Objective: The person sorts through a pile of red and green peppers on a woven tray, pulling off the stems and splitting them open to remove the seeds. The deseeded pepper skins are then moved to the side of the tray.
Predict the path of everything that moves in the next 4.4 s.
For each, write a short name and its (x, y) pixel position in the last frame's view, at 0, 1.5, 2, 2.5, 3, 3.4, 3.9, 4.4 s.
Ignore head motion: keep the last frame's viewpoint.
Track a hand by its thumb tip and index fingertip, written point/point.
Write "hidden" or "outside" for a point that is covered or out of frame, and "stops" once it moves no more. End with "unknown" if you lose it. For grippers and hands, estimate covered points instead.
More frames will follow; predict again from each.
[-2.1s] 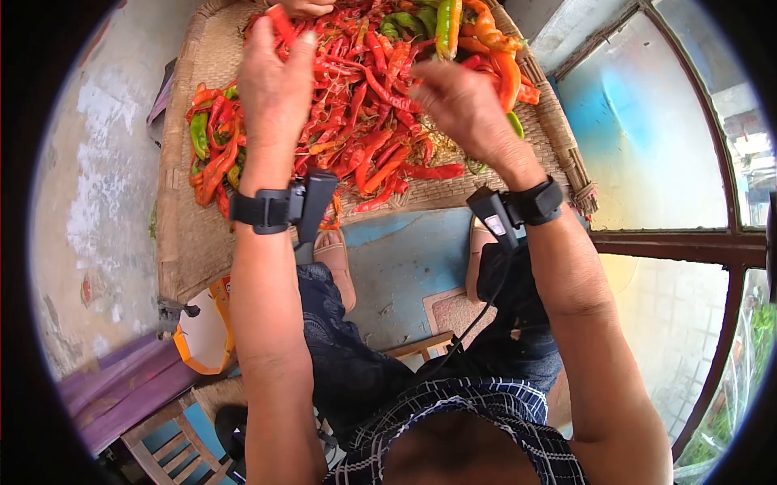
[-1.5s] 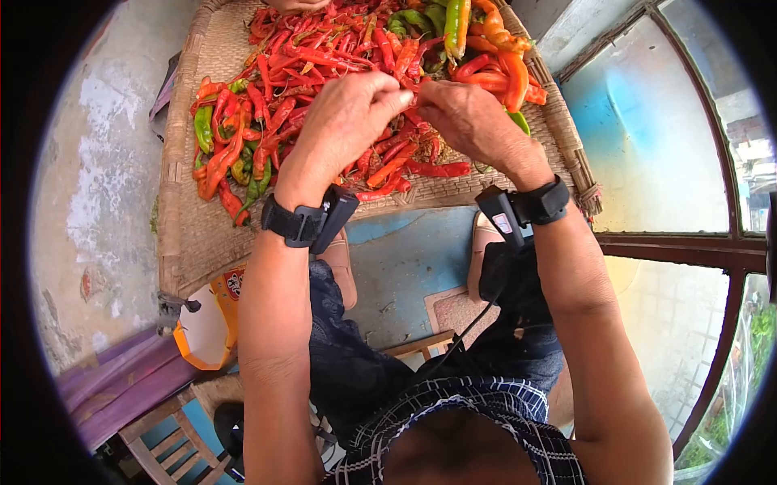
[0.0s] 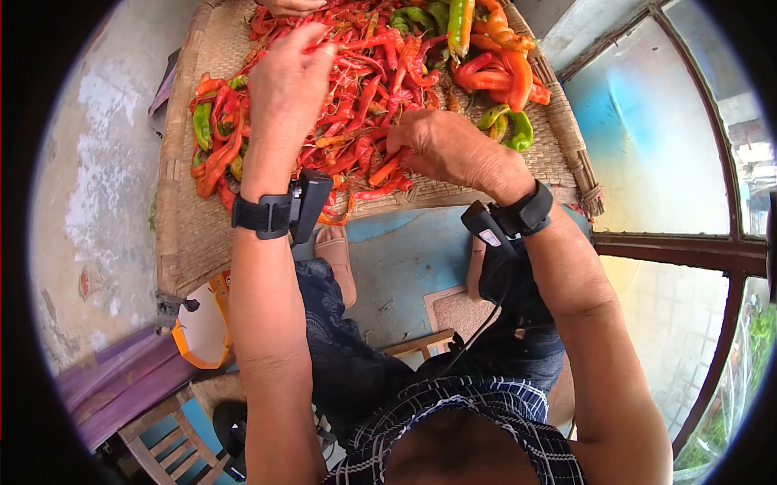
wrinkled red pepper: hidden (404, 124) (406, 104) hidden hidden hidden hidden hidden
red pepper: hidden hidden hidden (400, 133) (399, 82) hidden hidden hidden
curved red pepper: hidden (387, 179) (387, 179) (387, 179) (387, 179) (396, 152) (408, 117) hidden
left hand: (330, 45)/(321, 31) (392, 100)/(392, 85) (397, 97)/(390, 96) (364, 65)/(355, 47) (394, 99)/(382, 104) (352, 55)/(339, 38) (405, 129)/(383, 131) (366, 75)/(357, 50)
right hand: (404, 159)/(395, 145) (421, 125)/(420, 115) (421, 94)/(422, 75) (403, 136)/(394, 126) (407, 89)/(407, 76) (401, 170)/(397, 158) (423, 112)/(424, 109) (413, 160)/(418, 147)

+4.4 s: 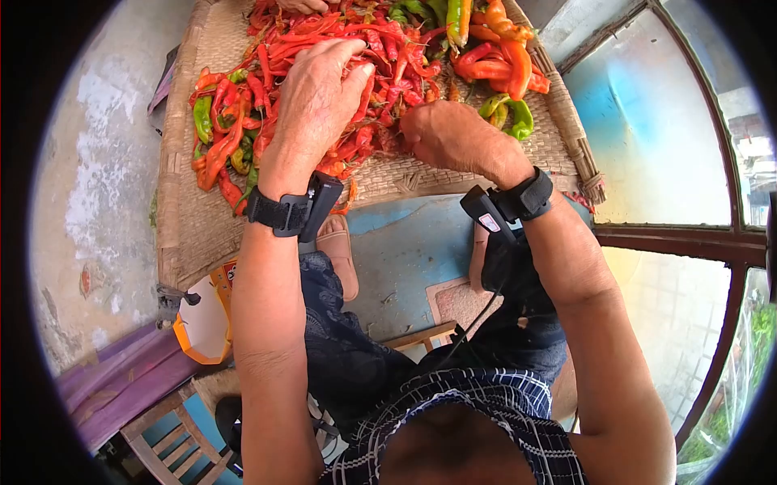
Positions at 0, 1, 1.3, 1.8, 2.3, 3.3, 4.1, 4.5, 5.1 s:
long red pepper: (442, 157) (442, 157) (442, 157) (442, 157) (442, 157) (434, 131) hidden hidden hidden
left hand: (366, 64)/(356, 40) (313, 33)/(287, 21) (390, 99)/(392, 80) (337, 38)/(329, 28) (386, 77)/(380, 69) (402, 91)/(393, 80) (273, 20)/(235, 11) (394, 96)/(386, 89) (294, 18)/(272, 2)
right hand: (414, 149)/(419, 136) (397, 131)/(392, 113) (412, 120)/(405, 105) (434, 60)/(438, 54) (415, 115)/(409, 108) (417, 119)/(424, 111) (400, 124)/(393, 107) (414, 112)/(408, 102) (415, 128)/(401, 113)

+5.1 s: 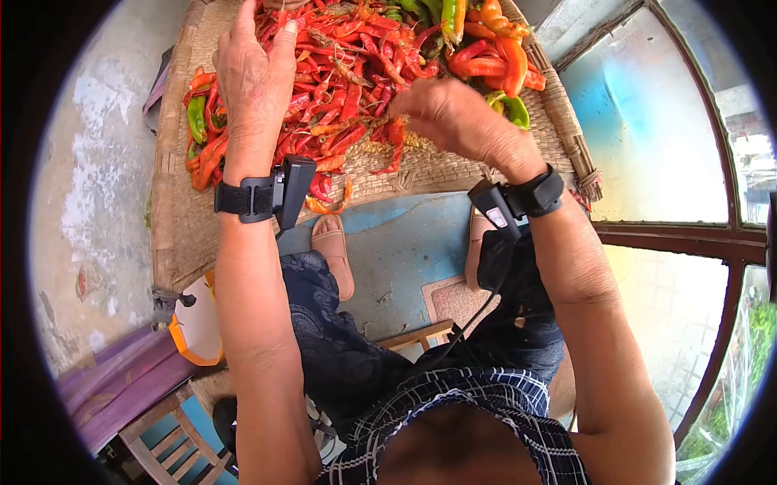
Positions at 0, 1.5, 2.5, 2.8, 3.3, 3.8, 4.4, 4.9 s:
twisted red pepper: (396, 143) (422, 118) hidden hidden hidden hidden hidden hidden
tapered orange-red pepper: hidden hidden hidden (378, 109) (348, 26) hidden hidden hidden
left hand: (287, 16)/(265, 0) (395, 110)/(398, 88) (358, 68)/(355, 45) (360, 110)/(370, 92) (326, 39)/(331, 26) (335, 23)/outside (302, 11)/outside (429, 101)/(425, 79)
right hand: (410, 126)/(396, 111) (416, 106)/(418, 93) (393, 101)/(404, 83) (397, 123)/(400, 107) (440, 93)/(438, 81) (426, 68)/(428, 70) (456, 105)/(446, 100) (428, 106)/(427, 93)

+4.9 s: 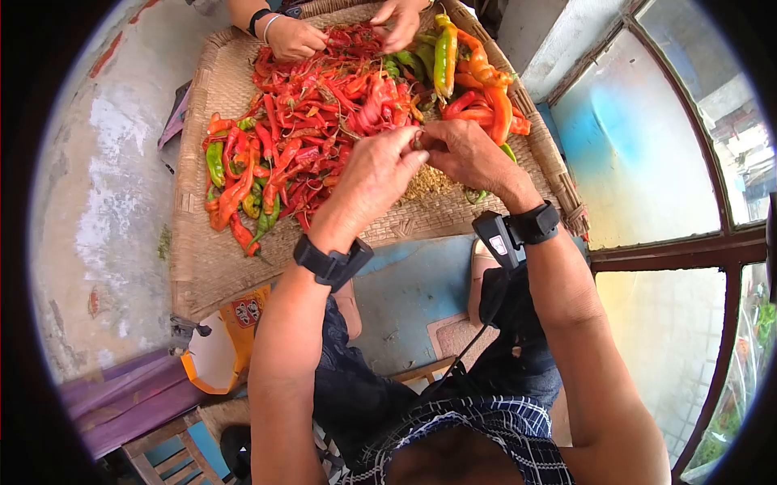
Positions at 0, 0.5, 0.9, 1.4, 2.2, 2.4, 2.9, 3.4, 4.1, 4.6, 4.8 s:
wrinkled dark red pepper: hidden hidden (383, 155) (406, 166) hidden hidden hidden hidden hidden hidden hidden
thin red pepper: hidden hidden hidden hidden hidden hidden hidden hidden (382, 142) (343, 129) (329, 121)
left hand: (424, 155)/(420, 135) (307, 82)/(268, 66) (357, 124)/(354, 102) (399, 165)/(388, 165) (377, 124)/(372, 107) (379, 135)/(378, 119) (390, 161)/(393, 145) (307, 73)/(274, 54) (362, 136)/(359, 131) (317, 121)/(315, 116) (302, 118)/(303, 112)
right hand: (424, 159)/(422, 146) (410, 150)/(405, 137) (381, 153)/(377, 144) (409, 146)/(409, 155) (405, 142)/(413, 138) (406, 152)/(415, 146) (406, 173)/(412, 164) (407, 139)/(413, 115) (391, 157)/(388, 138) (375, 135)/(362, 105) (373, 154)/(356, 134)

